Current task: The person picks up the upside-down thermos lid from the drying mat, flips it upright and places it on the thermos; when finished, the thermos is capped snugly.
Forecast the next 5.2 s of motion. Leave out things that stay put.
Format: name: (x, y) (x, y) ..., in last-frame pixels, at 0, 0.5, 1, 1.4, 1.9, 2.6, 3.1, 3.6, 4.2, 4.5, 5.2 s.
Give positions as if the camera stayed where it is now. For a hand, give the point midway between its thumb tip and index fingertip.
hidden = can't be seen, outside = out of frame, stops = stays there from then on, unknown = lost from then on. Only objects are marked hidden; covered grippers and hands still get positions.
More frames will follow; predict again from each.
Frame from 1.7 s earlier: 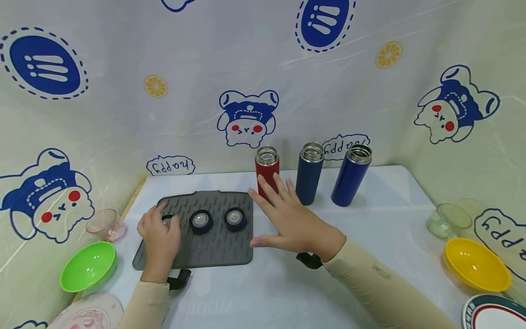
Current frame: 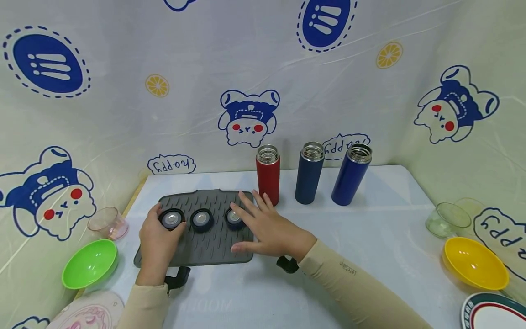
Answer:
red thermos lid with steel top: (172, 219) (190, 215) (224, 218) (234, 215) (242, 209) (245, 159) (257, 143) (266, 142) (269, 148) stops
left hand: (167, 212) (190, 210) (225, 217) (235, 214) (236, 204) (247, 155) (257, 138) (265, 136) (270, 144) (268, 141) (271, 139)
right hand: (230, 228) (228, 222) (229, 214) (236, 210) (242, 210) (266, 183) (271, 170) (269, 172) stops

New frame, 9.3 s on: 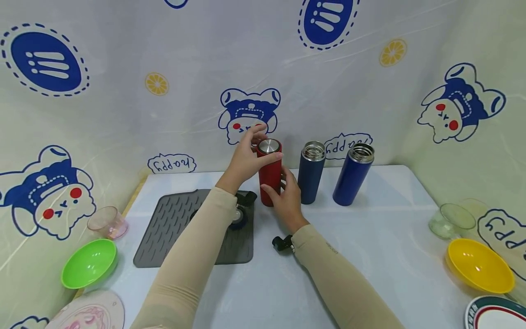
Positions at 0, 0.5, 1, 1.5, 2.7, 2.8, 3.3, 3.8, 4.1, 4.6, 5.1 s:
navy thermos lid with black top: hidden hidden hidden hidden (203, 220) (203, 220) (203, 220) (202, 219) (201, 218) (198, 211) (212, 198)
left hand: (270, 140) (273, 140) (275, 142) (272, 143) (220, 165) (212, 174) (202, 198) (203, 211) (204, 215) (201, 206) (217, 194)

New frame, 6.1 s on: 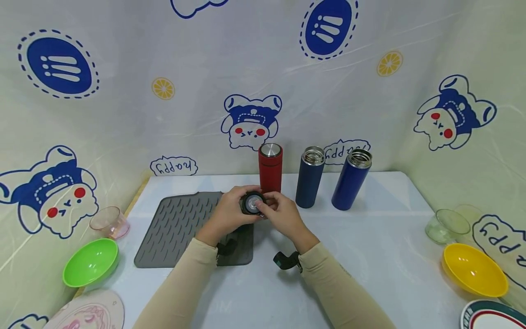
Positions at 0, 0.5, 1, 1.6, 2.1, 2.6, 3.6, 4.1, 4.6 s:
navy thermos lid with black top: (252, 204) (259, 199) (260, 202) (257, 190) (279, 182) (313, 157) (314, 149) stops
left hand: (259, 202) (258, 193) (260, 197) (259, 185) (283, 179) (317, 155) (318, 145) stops
right hand: (257, 200) (262, 200) (263, 203) (293, 181) (316, 176) (311, 178) stops

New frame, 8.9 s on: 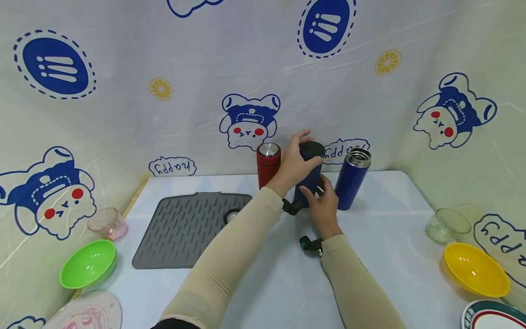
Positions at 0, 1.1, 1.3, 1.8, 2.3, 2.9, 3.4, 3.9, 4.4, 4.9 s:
left hand: (316, 143) (315, 144) (314, 144) (317, 143) (310, 151) (249, 175) (238, 197) (234, 214) (236, 217) (240, 212)

